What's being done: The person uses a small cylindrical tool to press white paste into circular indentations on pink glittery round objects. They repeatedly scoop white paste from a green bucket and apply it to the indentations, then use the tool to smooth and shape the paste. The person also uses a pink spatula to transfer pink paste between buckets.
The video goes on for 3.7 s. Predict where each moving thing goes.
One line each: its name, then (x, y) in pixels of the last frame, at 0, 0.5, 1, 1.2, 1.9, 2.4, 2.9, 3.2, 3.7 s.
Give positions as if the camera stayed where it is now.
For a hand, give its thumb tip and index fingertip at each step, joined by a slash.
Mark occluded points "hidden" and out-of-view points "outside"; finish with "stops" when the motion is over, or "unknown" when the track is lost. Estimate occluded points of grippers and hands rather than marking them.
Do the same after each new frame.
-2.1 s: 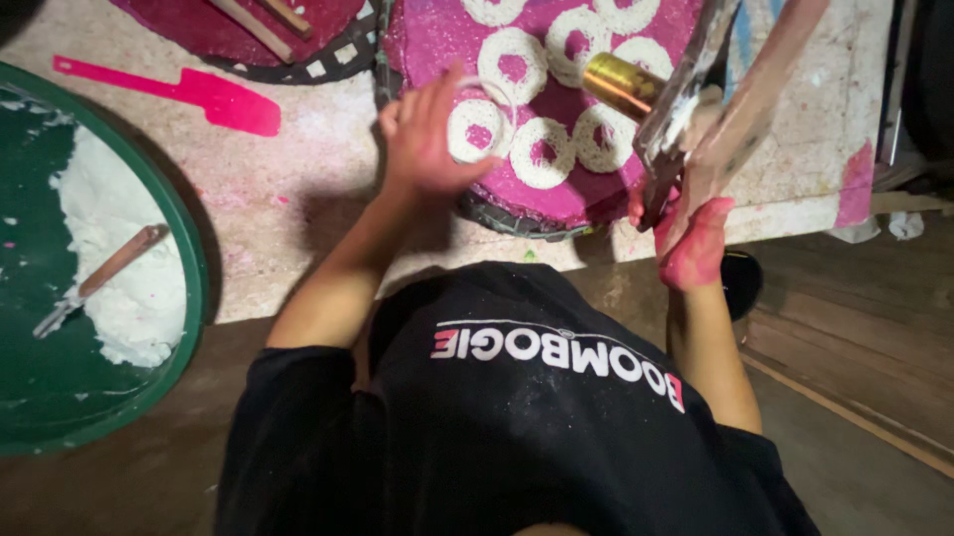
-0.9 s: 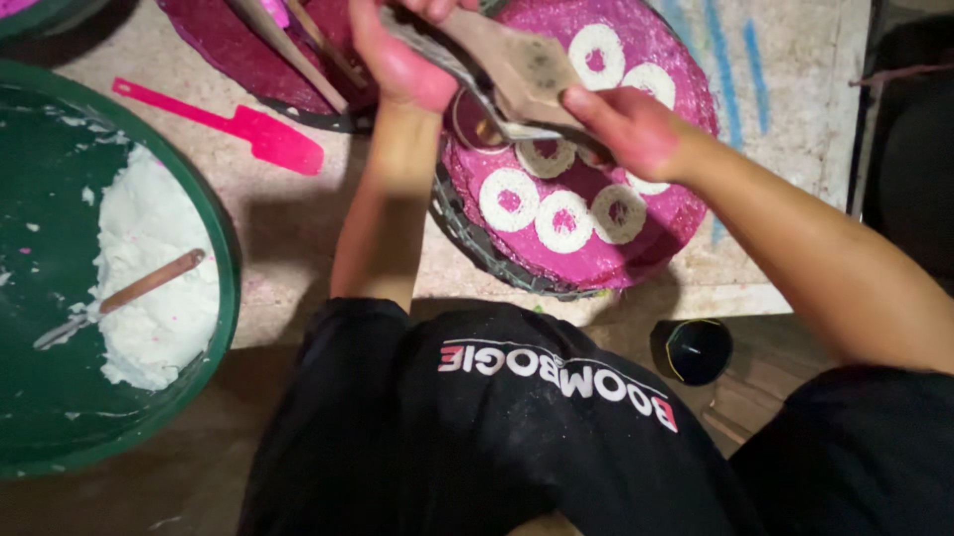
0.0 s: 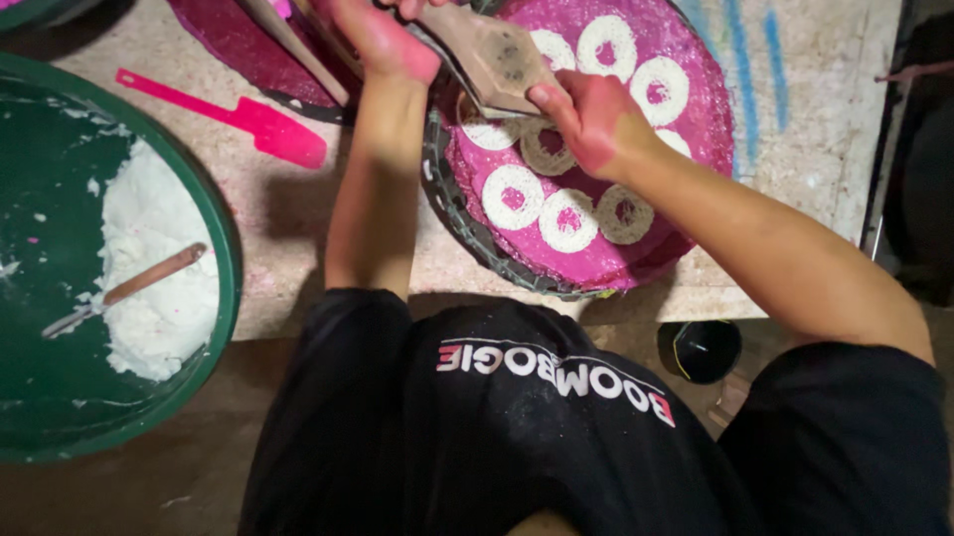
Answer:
wooden press with brass nozzle and white paste: (495, 63) (637, 60) (712, 126) (716, 105) outside stops
wooden press with brass nozzle and pink paste: (295, 33) (295, 33) (295, 33) (295, 33) outside outside (560, 63) (528, 64) (553, 95)
thin white plastic ring mold: (489, 116) (483, 121) (489, 117) (444, 104) (365, 255) (335, 262) stops
right hand: (536, 91)/(551, 108) (681, 90)/(672, 134) (748, 200)/(678, 207) (739, 177)/(676, 184) (370, 11)/outside (491, 29)/(486, 51) (612, 67)/(605, 136) (576, 81)/(575, 123) (608, 120)/(595, 176)

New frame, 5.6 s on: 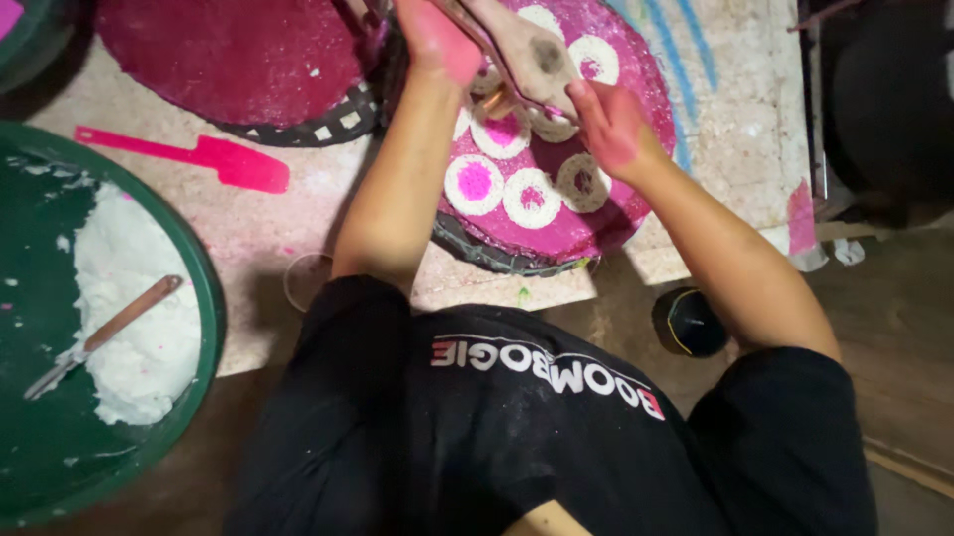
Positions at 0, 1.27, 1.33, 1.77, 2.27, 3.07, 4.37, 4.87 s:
wooden press with brass nozzle and pink paste: (529, 63) outside outside outside outside outside outside outside
right hand: (576, 81)/(578, 116) outside outside outside outside outside outside outside

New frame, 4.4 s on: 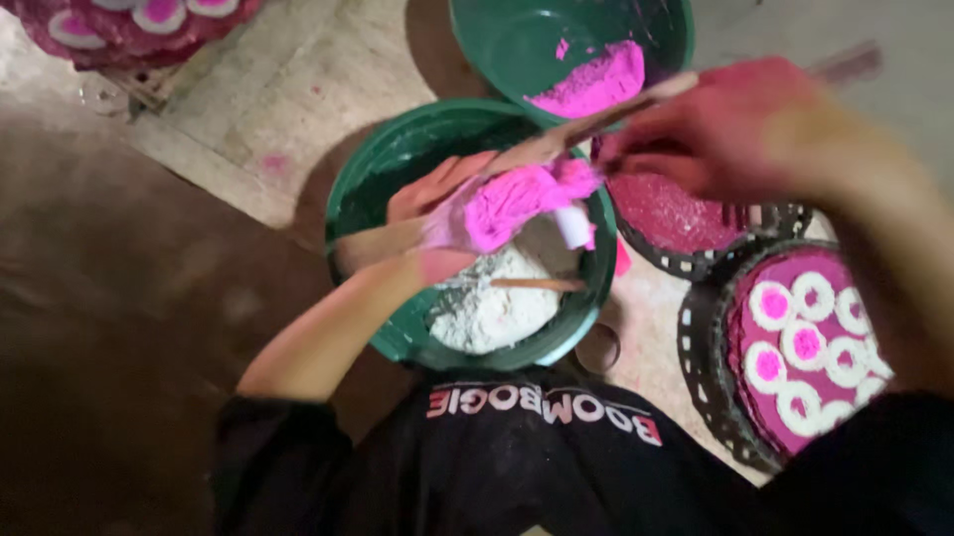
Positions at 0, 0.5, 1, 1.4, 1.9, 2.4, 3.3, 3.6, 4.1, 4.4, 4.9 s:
wooden press with brass nozzle and pink paste: (484, 205) (425, 200) (399, 194) (437, 205) (443, 184) (389, 134) (317, 78) (470, 153) (605, 295) (669, 366) outside
wooden-handled spreader with pink paste: (715, 119) (674, 200) (662, 209) (609, 233) (574, 209) (483, 179) (575, 105) (648, 101) hidden hidden hidden
left hand: (500, 223)/(492, 170) (430, 188)/(460, 181) (445, 219)/(453, 188) (460, 206)/(444, 177) (462, 186)/(450, 133) (412, 123)/(383, 81) (356, 109)/(341, 84) (464, 216)/(476, 203) (591, 319)/(591, 291) (649, 391)/(669, 348) (758, 378)/(742, 315)
right hand: (640, 171)/(608, 152) (624, 227)/(591, 206) (576, 239)/(567, 215) (545, 248)/(529, 225) (513, 213)/(498, 185) (498, 199)/(476, 151) (591, 137)/(584, 112) (648, 109)/(656, 37) (716, 391)/(736, 302) (731, 426)/(754, 381) outside/(901, 486)

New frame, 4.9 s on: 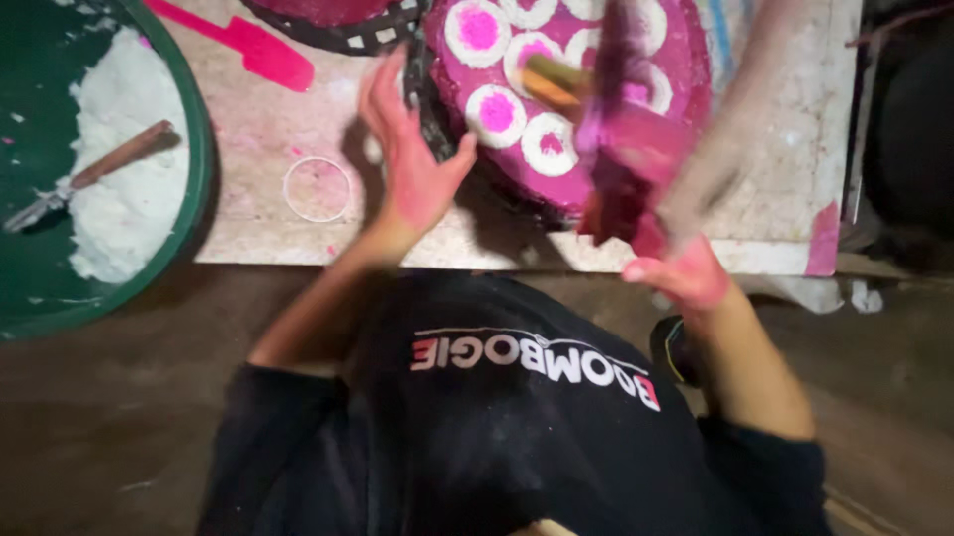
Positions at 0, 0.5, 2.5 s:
wooden press with brass nozzle and pink paste: (634, 127) (801, 134) (606, 103)
round pink mat with white paste rings: (563, 71) (563, 76) (602, 64)
black lattice tray lined with pink mats: (555, 86) (551, 87) (584, 71)
left hand: (469, 141)/(403, 74) (428, 108)/(404, 51) outside
right hand: (623, 280)/(606, 191) (757, 255)/(738, 172) (699, 141)/(631, 190)

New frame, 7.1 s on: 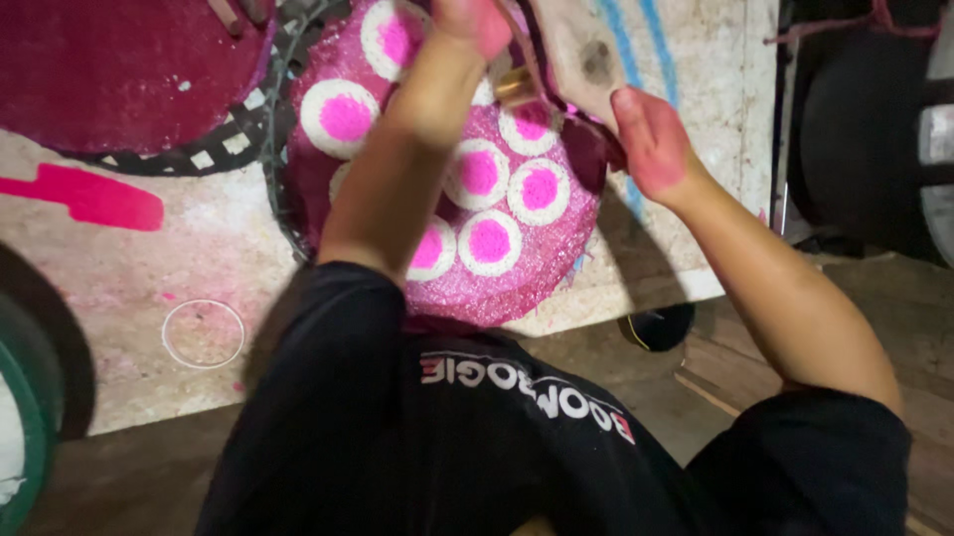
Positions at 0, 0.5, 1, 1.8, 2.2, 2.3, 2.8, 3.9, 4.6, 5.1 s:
wooden press with brass nozzle and pink paste: (569, 63) (530, 23) (478, 41) (242, 226) (201, 212) stops
round pink mat with white paste rings: (447, 156) (447, 156) (447, 156) (447, 156) (449, 132) (445, 122) (435, 121) outside outside outside
right hand: (626, 89)/(607, 133) (587, 51)/(579, 76) (542, 78)/(510, 74) (616, 133)/(610, 131) (575, 99)/(591, 84) (574, 94)/(587, 79) (569, 87)/(578, 76) outside (550, 128)/(555, 95) (299, 224)/(274, 196)

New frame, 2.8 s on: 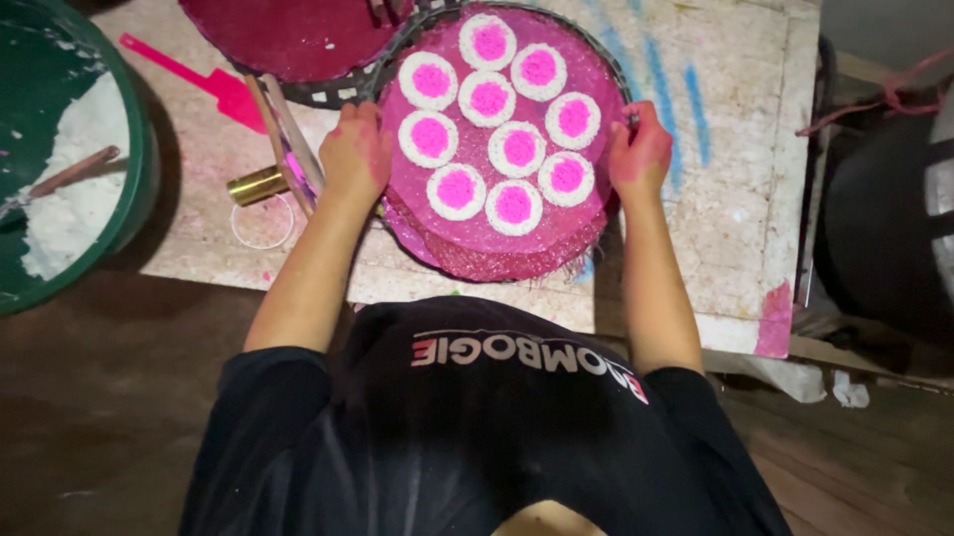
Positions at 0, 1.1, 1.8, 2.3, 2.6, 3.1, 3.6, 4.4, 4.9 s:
wooden press with brass nozzle and white paste: (385, 12) (385, 12) (385, 12) (385, 12) (385, 12) outside outside outside outside
thin white plastic ring mold: (262, 219) (262, 219) (262, 219) (262, 219) (262, 219) (73, 235) (213, 135) (180, 214) (180, 214)
round pink mat with white paste rings: (496, 128) (672, 46) (682, 66) stops
left hand: (389, 132)/(379, 119) outside (293, 119)/(289, 107) (218, 255)/(186, 238) (207, 254)/(183, 249) (181, 248)/(168, 243) (257, 151)/(246, 144) (34, 533)/(95, 505) outside
right hand: (618, 122)/(627, 112) (838, 8)/(843, 9) (596, 144)/(604, 119) (368, 173)/(355, 144) (290, 94)/(286, 61) outside unknown

